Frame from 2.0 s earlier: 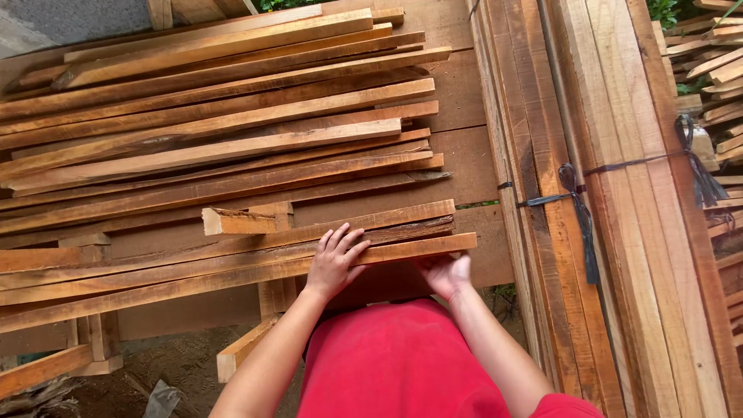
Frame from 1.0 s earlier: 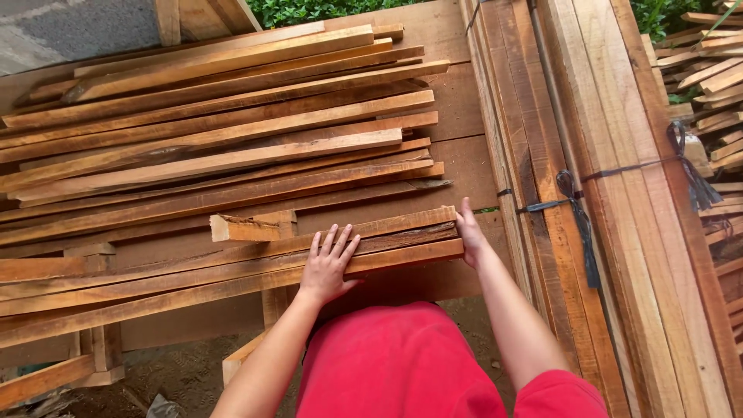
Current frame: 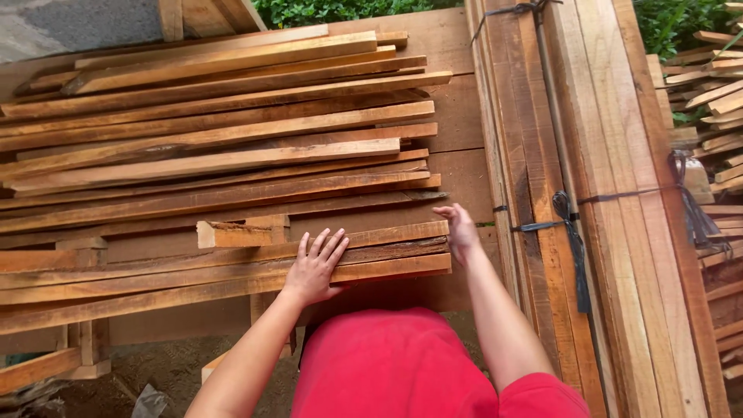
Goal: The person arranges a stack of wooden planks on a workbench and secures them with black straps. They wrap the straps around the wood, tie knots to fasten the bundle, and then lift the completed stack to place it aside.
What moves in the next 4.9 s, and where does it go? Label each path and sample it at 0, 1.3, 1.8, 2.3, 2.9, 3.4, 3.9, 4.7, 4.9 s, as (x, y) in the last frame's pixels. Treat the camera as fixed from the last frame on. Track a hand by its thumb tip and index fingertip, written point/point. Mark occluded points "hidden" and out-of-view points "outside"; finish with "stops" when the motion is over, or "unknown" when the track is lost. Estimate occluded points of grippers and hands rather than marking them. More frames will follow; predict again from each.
stack of wooden planks: (180, 279) (177, 283) (179, 287) (181, 284) (179, 287) (168, 289) (152, 292) stops
left hand: (340, 289)/(347, 239) (338, 289)/(346, 241) (250, 312)/(234, 265) (221, 306)/(222, 259) (217, 306)/(215, 263) (163, 319)/(158, 301) (147, 317)/(148, 302) (159, 319)/(148, 267) (165, 318)/(151, 269)
right hand: (455, 203)/(436, 205) (354, 270)/(361, 238) (362, 264)/(369, 234) (360, 266)/(364, 239) (231, 314)/(227, 256) (223, 318)/(201, 264) (144, 317)/(139, 299) (154, 285)/(171, 261) (156, 285)/(170, 263)

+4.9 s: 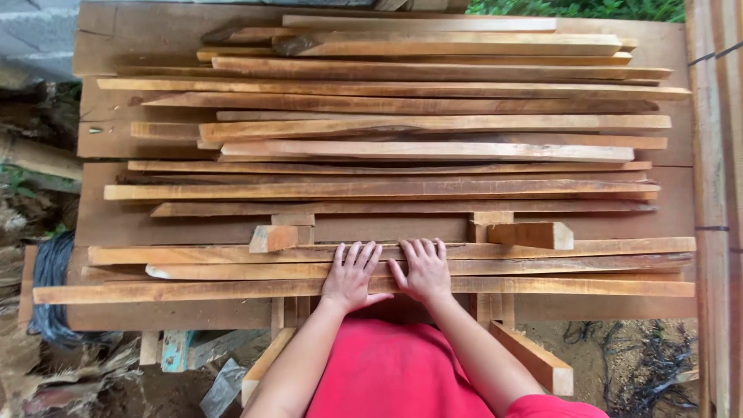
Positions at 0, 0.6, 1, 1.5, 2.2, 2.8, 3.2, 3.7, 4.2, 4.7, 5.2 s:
stack of wooden planks: (388, 268) (391, 266) (393, 265) (393, 263) (389, 262) (379, 261) (375, 259) (379, 264) (388, 270) stops
left hand: (388, 297)/(380, 246) (382, 295)/(381, 243) (387, 293)/(381, 239) (383, 292)/(379, 239) (364, 280)/(358, 289) (361, 258)/(348, 264) (365, 262)/(366, 257) (369, 264)/(371, 258) (405, 304)/(397, 307) (380, 303)/(380, 250) (381, 299)/(382, 247)
right hand: (393, 263)/(401, 242) (391, 273)/(402, 241) (405, 300)/(404, 236) (406, 289)/(403, 236) (405, 293)/(404, 236) (384, 266)/(397, 246) (389, 265)/(402, 248) (395, 267)/(405, 238) (404, 310)/(394, 242) (403, 306)/(413, 251) (404, 303)/(410, 248)

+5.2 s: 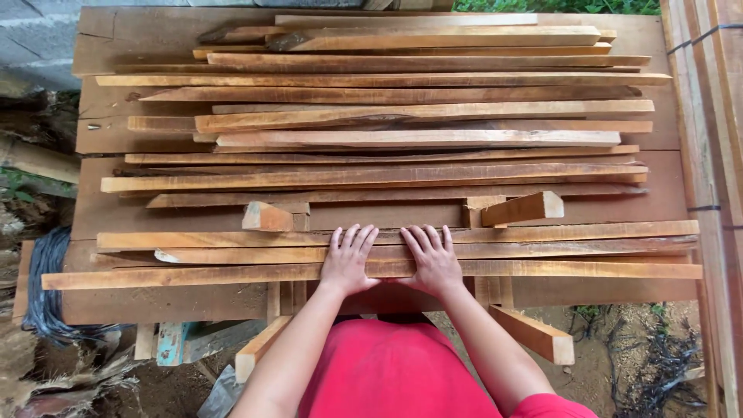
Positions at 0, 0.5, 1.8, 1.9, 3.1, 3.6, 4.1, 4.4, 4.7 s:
stack of wooden planks: (385, 253) (386, 251) (367, 238) (365, 236) (333, 232) (246, 227) (175, 226) (174, 221) (383, 222)
black strap: hidden hidden hidden hidden hidden hidden (60, 269) (13, 268) (113, 245)
left hand: (375, 282)/(375, 229) (371, 280)/(376, 226) (267, 231)/(262, 223) (261, 226)/(249, 206) (204, 224)/(206, 214) (41, 253)/(43, 250) (56, 267)/(56, 265) (18, 270)/(20, 266) (137, 299)/(146, 299)
right hand: (398, 284)/(402, 228) (401, 281)/(403, 226) (262, 256)/(262, 245) (247, 253)/(247, 244) (245, 242)/(241, 228) (130, 234)/(136, 227) (41, 256)/(46, 253) (30, 256)/(42, 250) (59, 186)/(62, 182)

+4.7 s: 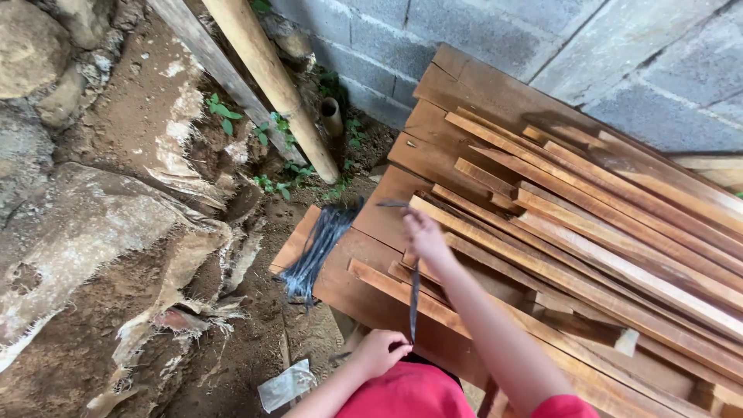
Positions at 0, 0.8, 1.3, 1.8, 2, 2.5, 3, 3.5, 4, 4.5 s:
stack of wooden planks: (569, 362) (569, 362) (569, 362) (569, 362) (582, 386) (568, 381) (587, 391) (576, 393) stops
black strap: (414, 290) (509, 336) (486, 333) (476, 350) (478, 365) (474, 356) (473, 361) (473, 375) (465, 372) (472, 370)
left hand: (407, 349)/(407, 351) (418, 315)/(430, 312) (429, 315)/(448, 304) (435, 334)/(433, 325) (437, 352)/(430, 345) (423, 329)/(411, 332) (444, 381)/(442, 372) (446, 359)/(451, 356) (415, 357)/(389, 353) (456, 356)/(457, 356)
right hand: (406, 219)/(400, 212) (484, 281)/(484, 290) (464, 277)/(470, 285) (501, 293)/(480, 290) (515, 343)/(490, 326) (502, 353)/(491, 338) (492, 348)/(491, 346) (476, 378)/(471, 368) (485, 381)/(479, 373) (483, 372)/(474, 366)

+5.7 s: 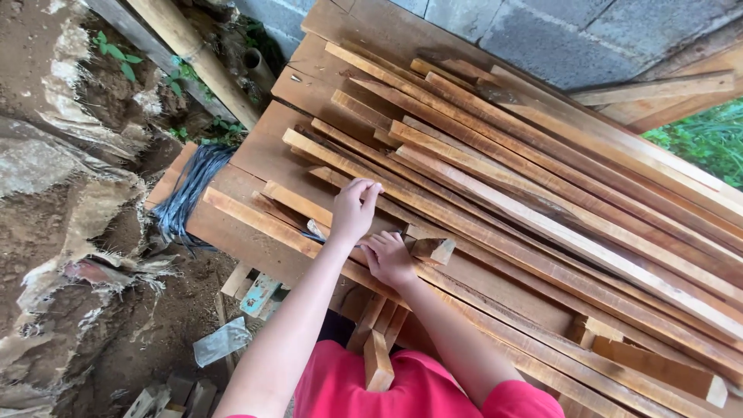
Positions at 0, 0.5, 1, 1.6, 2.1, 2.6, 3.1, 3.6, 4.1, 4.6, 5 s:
black strap: (358, 242) (354, 246) (352, 242) (345, 263) (346, 281) (357, 270) (364, 253) (360, 262) (363, 261) (370, 263) (367, 256)
left hand: (381, 186)/(382, 194) (343, 295)/(335, 284) (339, 302)/(341, 297) (362, 263)/(362, 258) (361, 279)/(363, 274) (359, 254)/(357, 265) (361, 239)/(368, 243) (376, 265)/(374, 261) (368, 259)/(367, 254) (370, 259)/(367, 254) (367, 253)/(365, 249)
right hand: (361, 246)/(361, 248) (358, 246)/(360, 246) (364, 245)/(363, 245) (351, 283)/(361, 272) (355, 288)/(360, 280) (362, 269)/(364, 268) (378, 249)/(378, 258) (375, 246)/(378, 254) (377, 259)/(369, 254) (378, 265)/(372, 263) (375, 260)/(375, 262)

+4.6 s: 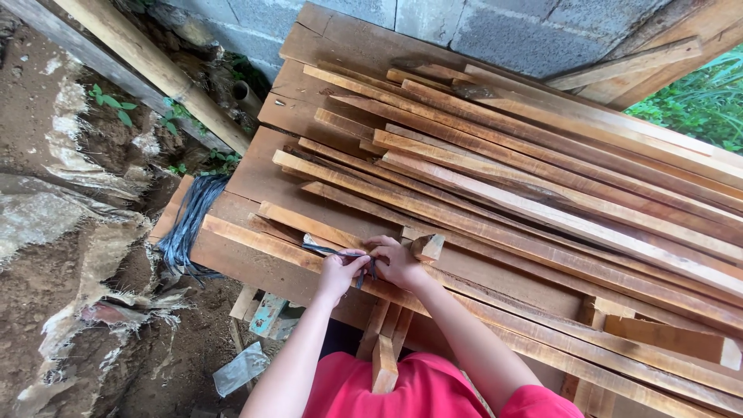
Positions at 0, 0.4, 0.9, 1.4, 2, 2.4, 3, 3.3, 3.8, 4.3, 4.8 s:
black strap: (368, 262) (365, 256) (370, 239) (370, 237) (367, 242) (369, 246) (372, 246) (372, 231) (375, 231) (376, 237) (380, 232)
left hand: (368, 259)/(365, 255) (364, 252)/(363, 250) (374, 239)/(373, 240) (371, 237)/(377, 243) (370, 247)/(369, 262) (372, 249)/(372, 266) (368, 262)/(368, 250) (370, 245)/(369, 241) (372, 241)/(371, 244) (378, 250)/(377, 254) (375, 244)/(372, 256)
right hand: (376, 263)/(370, 261) (372, 258)/(373, 260) (379, 234)/(378, 239) (382, 224)/(378, 235) (377, 224)/(371, 231) (377, 224)/(373, 233) (380, 222)/(375, 235) (379, 225)/(374, 236) (384, 223)/(377, 232) (378, 223)/(377, 233) (380, 237)/(379, 245)

